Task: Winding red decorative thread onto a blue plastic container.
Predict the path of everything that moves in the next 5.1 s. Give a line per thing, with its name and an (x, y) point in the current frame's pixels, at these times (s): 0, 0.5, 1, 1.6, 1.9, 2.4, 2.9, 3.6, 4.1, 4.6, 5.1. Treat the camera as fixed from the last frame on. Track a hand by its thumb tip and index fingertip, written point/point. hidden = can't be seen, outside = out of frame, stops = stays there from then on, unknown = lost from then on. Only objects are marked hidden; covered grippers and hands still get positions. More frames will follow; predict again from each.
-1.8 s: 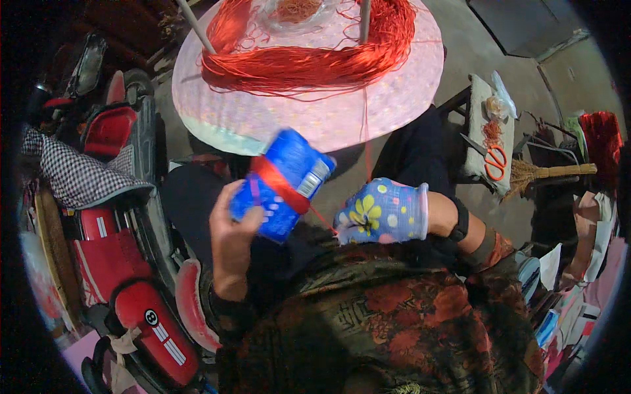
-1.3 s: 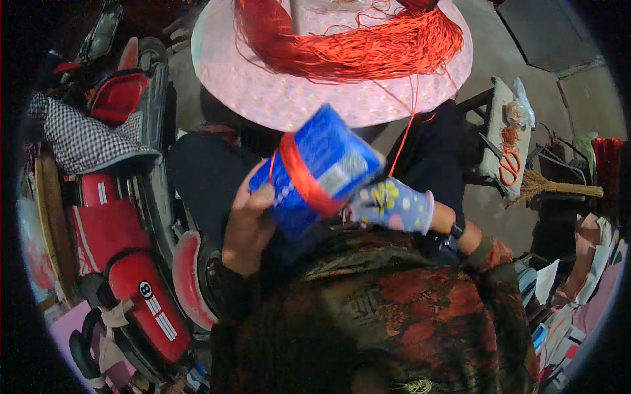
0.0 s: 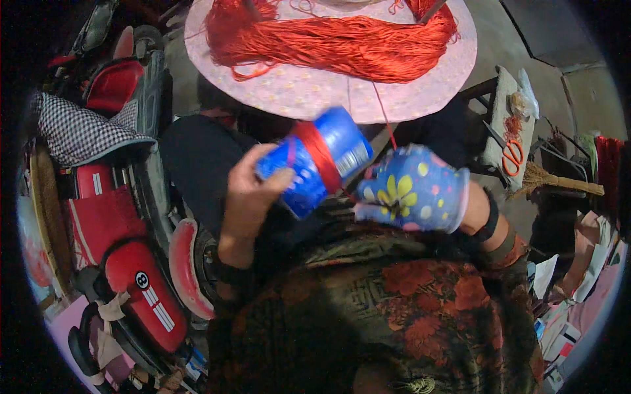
blue plastic container: (315, 161) (312, 225) (311, 163) (277, 148) (339, 223) (344, 222) (335, 209) (345, 219) (290, 136) (300, 199) (333, 216)
skein of red thread: (330, 47) (328, 58) (326, 59) (320, 49) (320, 45) (316, 42) (320, 44) (328, 26) (339, 29) (342, 39) (334, 48)
left hand: (286, 173)/(286, 150) (242, 210)/(296, 175) (255, 176)/(285, 143) (253, 168)/(251, 146) (300, 217)/(310, 181) (311, 217)/(315, 186) (308, 211)/(309, 180) (316, 220)/(323, 192) (246, 162)/(266, 140) (247, 198)/(282, 160) (296, 202)/(311, 177)
right hand: (370, 207)/(366, 194) (379, 173)/(369, 177) (374, 192)/(363, 188) (368, 204)/(359, 198) (353, 146)/(353, 145) (357, 162)/(351, 157) (367, 175)/(355, 165) (362, 164)/(348, 149) (361, 195)/(357, 187) (364, 124)/(358, 125) (358, 138)/(357, 130)

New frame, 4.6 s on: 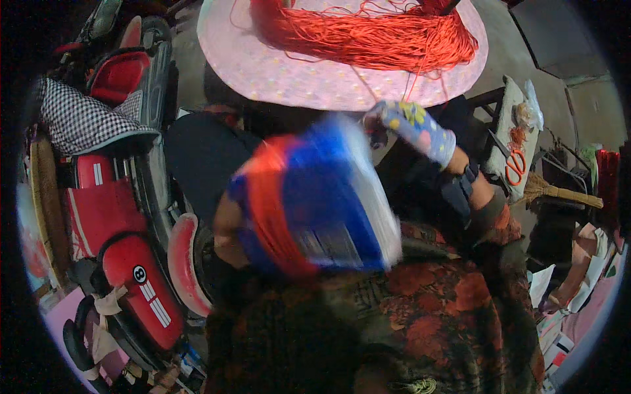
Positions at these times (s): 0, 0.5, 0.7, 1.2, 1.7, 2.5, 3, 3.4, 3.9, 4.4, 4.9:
blue plastic container: (314, 199) (342, 217) (305, 172) (347, 221) (356, 225) (300, 139) (311, 147) (351, 229) (333, 188) (323, 147) (300, 135)
skein of red thread: (360, 41) (353, 51) (350, 55) (351, 50) (347, 64) (343, 45) (353, 28) (364, 38) (358, 43) (348, 54) (349, 55)
round pink turntable with pegs: (342, 26) (349, 25) (348, 28) (353, 30) (352, 36) (350, 36) (349, 31) (353, 31) (353, 27) (347, 33) (347, 39)
left hand: (262, 196)/(296, 159) (308, 202)/(322, 177) (240, 165)/(274, 150) (298, 220)/(317, 177) (321, 224)/(329, 183) (263, 153)/(283, 136) (261, 164)/(288, 134) (319, 225)/(328, 188) (315, 187)/(311, 163) (302, 161)/(301, 143) (256, 158)/(279, 133)
right hand: (377, 128)/(370, 128) (372, 142)/(370, 133) (373, 161)/(365, 159) (381, 130)/(378, 129) (374, 140)/(373, 133) (378, 190)/(375, 186) (374, 174)/(367, 168) (381, 142)/(376, 133) (375, 169)/(375, 156) (379, 191)/(374, 185) (379, 168)/(367, 166)

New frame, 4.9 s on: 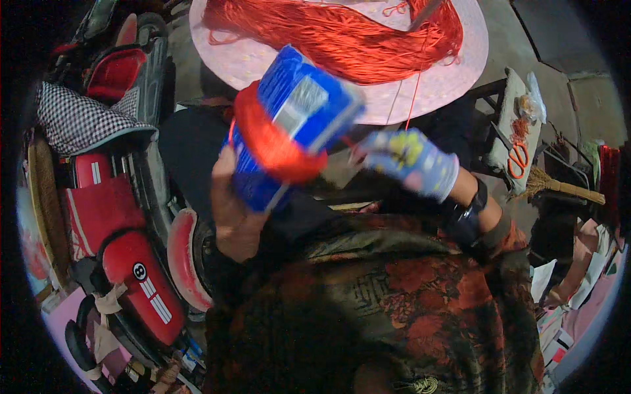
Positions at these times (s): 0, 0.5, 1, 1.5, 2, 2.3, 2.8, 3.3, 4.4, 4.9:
blue plastic container: (291, 128) (322, 182) (332, 223) (348, 212) (347, 204) (313, 139) (322, 168) (331, 212) (357, 214) (341, 189)
skein of red thread: (340, 43) (337, 50) (324, 32) (342, 19) (361, 29) (357, 31) (354, 46) (342, 37) (337, 46) (330, 38)
round pink turntable with pegs: (338, 28) (341, 24) (337, 25) (342, 23) (346, 24) (342, 21) (341, 21) (337, 23) (344, 32) (351, 34)
left hand: (245, 154)/(269, 127) (257, 170)/(289, 146) (294, 213)/(309, 168) (311, 205)/(320, 173) (318, 196)/(320, 170) (267, 156)/(283, 132) (278, 174)/(298, 142) (270, 215)/(302, 169) (324, 212)/(331, 185) (317, 182)/(317, 164)
right hand: (375, 161)/(363, 159) (375, 138)/(369, 134) (371, 141)/(368, 132) (373, 141)/(369, 133) (377, 162)/(373, 149) (376, 197)/(369, 186) (375, 173)/(371, 172) (375, 146)/(367, 144) (375, 148)/(373, 139) (376, 175)/(376, 162)

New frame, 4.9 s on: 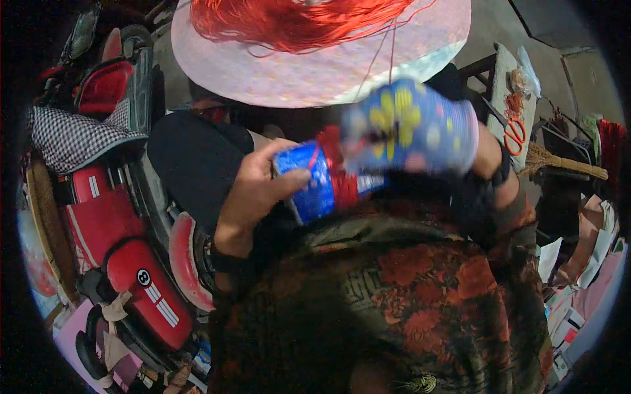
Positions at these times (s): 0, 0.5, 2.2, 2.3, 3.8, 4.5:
blue plastic container: (327, 177) (296, 142) (312, 157) (316, 179) (277, 117) (289, 120)
skein of red thread: (301, 26) (310, 14) (322, 27) (313, 34) (319, 23) (315, 12)
round pink turntable with pegs: (321, 20) (312, 18) (318, 15) (309, 19) stops
left hand: (302, 171)/(303, 153) (271, 153)/(268, 133) (278, 169)/(278, 144) (293, 177)/(292, 155) (225, 148)/(255, 116) (242, 139)/(260, 115)
right hand: (360, 159)/(359, 146) (360, 188)/(355, 176) (369, 178)/(363, 168) (368, 164)/(363, 155) (372, 142)/(366, 134) (354, 176)/(355, 164)

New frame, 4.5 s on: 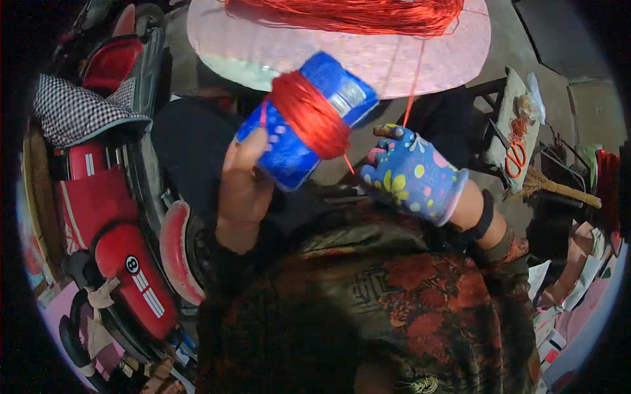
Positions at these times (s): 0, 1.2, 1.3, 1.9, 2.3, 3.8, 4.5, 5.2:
blue plastic container: (307, 119) (327, 157) (316, 128) (329, 242) (323, 146) (327, 194) (255, 120) (249, 279)
skein of red thread: (345, 15) (355, 37) (351, 31) (347, 38) (343, 44) (333, 14) (342, 7) (357, 4)
round pink turntable with pegs: (339, 16) (340, 15) (343, 17) (341, 22) (347, 18) (345, 6) outside outside
left hand: (258, 133)/(276, 111) (268, 163)/(294, 130) (259, 134)/(287, 108) (272, 203)/(308, 168) (301, 147)/(302, 137) (275, 206)/(304, 156) (231, 156)/(222, 128) (190, 234)/(225, 171)
right hand: (364, 182)/(365, 171) (377, 143)/(366, 135) (373, 161)/(362, 150) (376, 134)/(369, 129) (378, 175)/(377, 159) (376, 127)/(365, 124) (369, 213)/(364, 193) (376, 194)/(372, 179)

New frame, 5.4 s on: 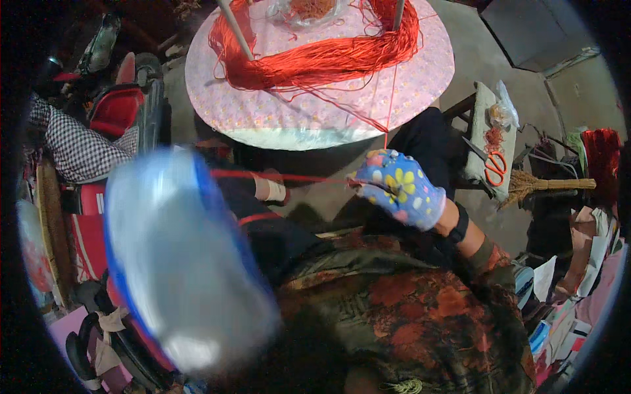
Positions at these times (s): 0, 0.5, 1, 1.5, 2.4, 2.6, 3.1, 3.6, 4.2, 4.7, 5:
blue plastic container: (187, 261) (323, 242) (207, 283) (320, 243) (292, 180) (308, 201) (278, 173) (312, 221) (319, 249) (334, 235) (295, 173)
skein of red thread: (317, 63) (313, 64) (318, 72) (318, 73) (308, 85) (303, 91) (314, 94) (296, 85) (306, 74) (314, 77) (323, 75)
round pink turntable with pegs: (319, 55) (313, 54) (313, 50) (314, 47) (304, 64) (303, 72) (303, 74) (302, 73) (308, 72) (305, 71) (306, 66)
left hand: (170, 206)/(189, 164) (290, 254)/(297, 212) (187, 213)/(224, 167) (284, 245)/(293, 212) (258, 195)/(269, 170) (296, 202)/(295, 187) (243, 193)/(255, 171) (265, 209)/(291, 187) (267, 226)/(301, 198) (305, 226)/(316, 214) (268, 193)/(279, 176)
right hand: (362, 208)/(352, 195) (349, 208)/(347, 189) (378, 166)/(379, 157) (351, 183)/(347, 172) (347, 215)/(345, 208) (354, 219)/(356, 208) (357, 213)/(352, 208) (354, 199)/(349, 195) (358, 175)/(353, 178) (347, 184)/(350, 178) (361, 227)/(355, 219)

